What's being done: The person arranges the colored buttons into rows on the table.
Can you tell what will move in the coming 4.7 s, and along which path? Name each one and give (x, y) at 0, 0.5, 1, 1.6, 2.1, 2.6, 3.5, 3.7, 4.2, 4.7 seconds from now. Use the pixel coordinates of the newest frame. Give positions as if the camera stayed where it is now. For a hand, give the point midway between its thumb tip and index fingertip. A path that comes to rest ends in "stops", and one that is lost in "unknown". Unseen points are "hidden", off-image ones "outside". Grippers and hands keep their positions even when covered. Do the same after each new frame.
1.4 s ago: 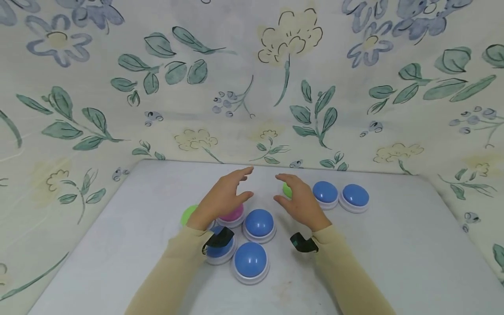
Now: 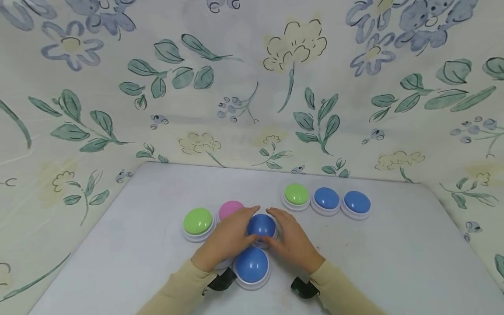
blue button with white base: (261, 228) (262, 229) (262, 228) (262, 228) (262, 227) (263, 224) (264, 208) (264, 204) (265, 195) (268, 185)
left hand: (246, 220) (246, 224) (247, 223) (248, 223) (247, 221) (249, 218) (248, 204) (249, 200) (249, 191) (252, 183)
right hand: (252, 222) (251, 225) (250, 226) (250, 226) (250, 224) (252, 220) (251, 206) (252, 202) (253, 192) (256, 182)

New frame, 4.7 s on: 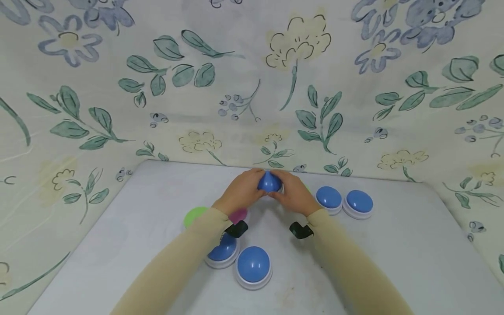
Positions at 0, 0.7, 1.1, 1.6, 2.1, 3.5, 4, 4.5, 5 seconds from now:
left hand: (253, 182) (255, 189) (255, 192) (255, 192) (253, 187) (232, 234) (235, 253) (238, 260) (238, 261)
right hand: (257, 182) (258, 185) (258, 188) (258, 188) (258, 187) (259, 233) (251, 250) (246, 259) (245, 261)

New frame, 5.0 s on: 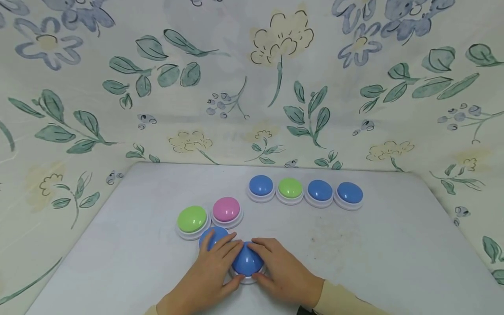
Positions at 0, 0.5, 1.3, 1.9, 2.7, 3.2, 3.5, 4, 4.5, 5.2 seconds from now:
blue button with white base: (247, 261) (248, 261) (260, 259) (277, 255) (304, 250) (319, 245) (327, 241) (340, 236) (351, 232) (360, 229)
left hand: (231, 258) (232, 258) (245, 256) (262, 252) (287, 245) (303, 242) (311, 237) (323, 232) (333, 230) (342, 225)
right hand: (238, 257) (235, 257) (246, 255) (263, 252) (289, 248) (304, 243) (312, 239) (325, 233) (335, 231) (344, 227)

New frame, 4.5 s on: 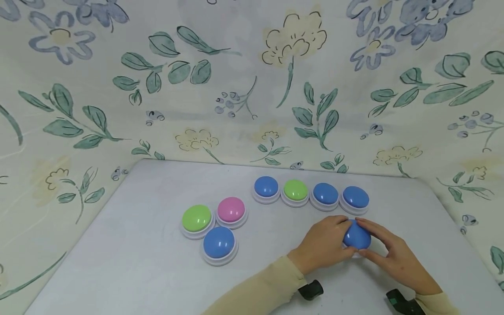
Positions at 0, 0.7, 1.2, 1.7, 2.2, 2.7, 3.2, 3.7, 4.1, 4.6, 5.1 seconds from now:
blue button with white base: (357, 236) (366, 234) (370, 232) (370, 230) stops
left hand: (339, 233) (347, 229) (351, 227) stops
right hand: (341, 234) (350, 230) (355, 228) (357, 227) (360, 225) (359, 223) (360, 223) (365, 220) (366, 218) (334, 225) (284, 230)

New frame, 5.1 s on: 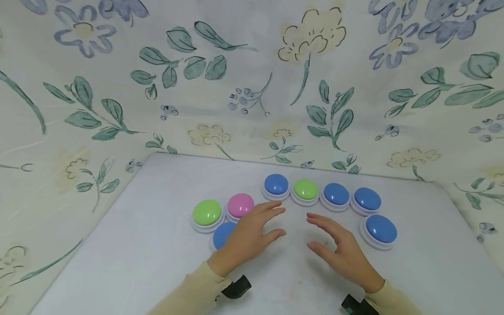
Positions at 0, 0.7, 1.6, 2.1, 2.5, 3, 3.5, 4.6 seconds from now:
blue button with white base: (228, 239) (228, 239) (227, 239) (227, 239) (226, 239) (229, 238) (239, 235) (275, 231)
left hand: (273, 218) (227, 225) (210, 239) (213, 236) (214, 236) (216, 235) (226, 233) (262, 230)
right hand: (294, 229) (252, 234) (223, 238) (221, 236) (220, 234) (221, 233) (231, 231) (265, 229)

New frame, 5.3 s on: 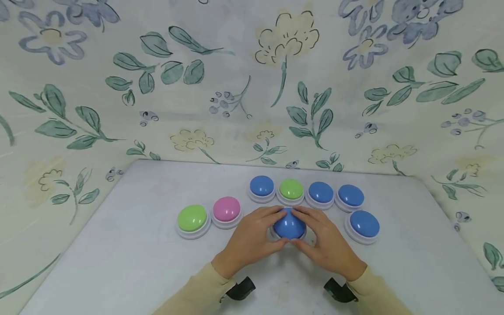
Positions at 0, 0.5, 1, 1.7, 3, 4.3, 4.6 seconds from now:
blue button with white base: (289, 226) (303, 221) (313, 218) (322, 220) (328, 225) stops
left hand: (274, 224) (288, 218) (297, 215) (306, 216) (312, 221) (313, 220) (311, 217)
right hand: (278, 225) (291, 219) (300, 216) (309, 217) (315, 221) (318, 219) (317, 217)

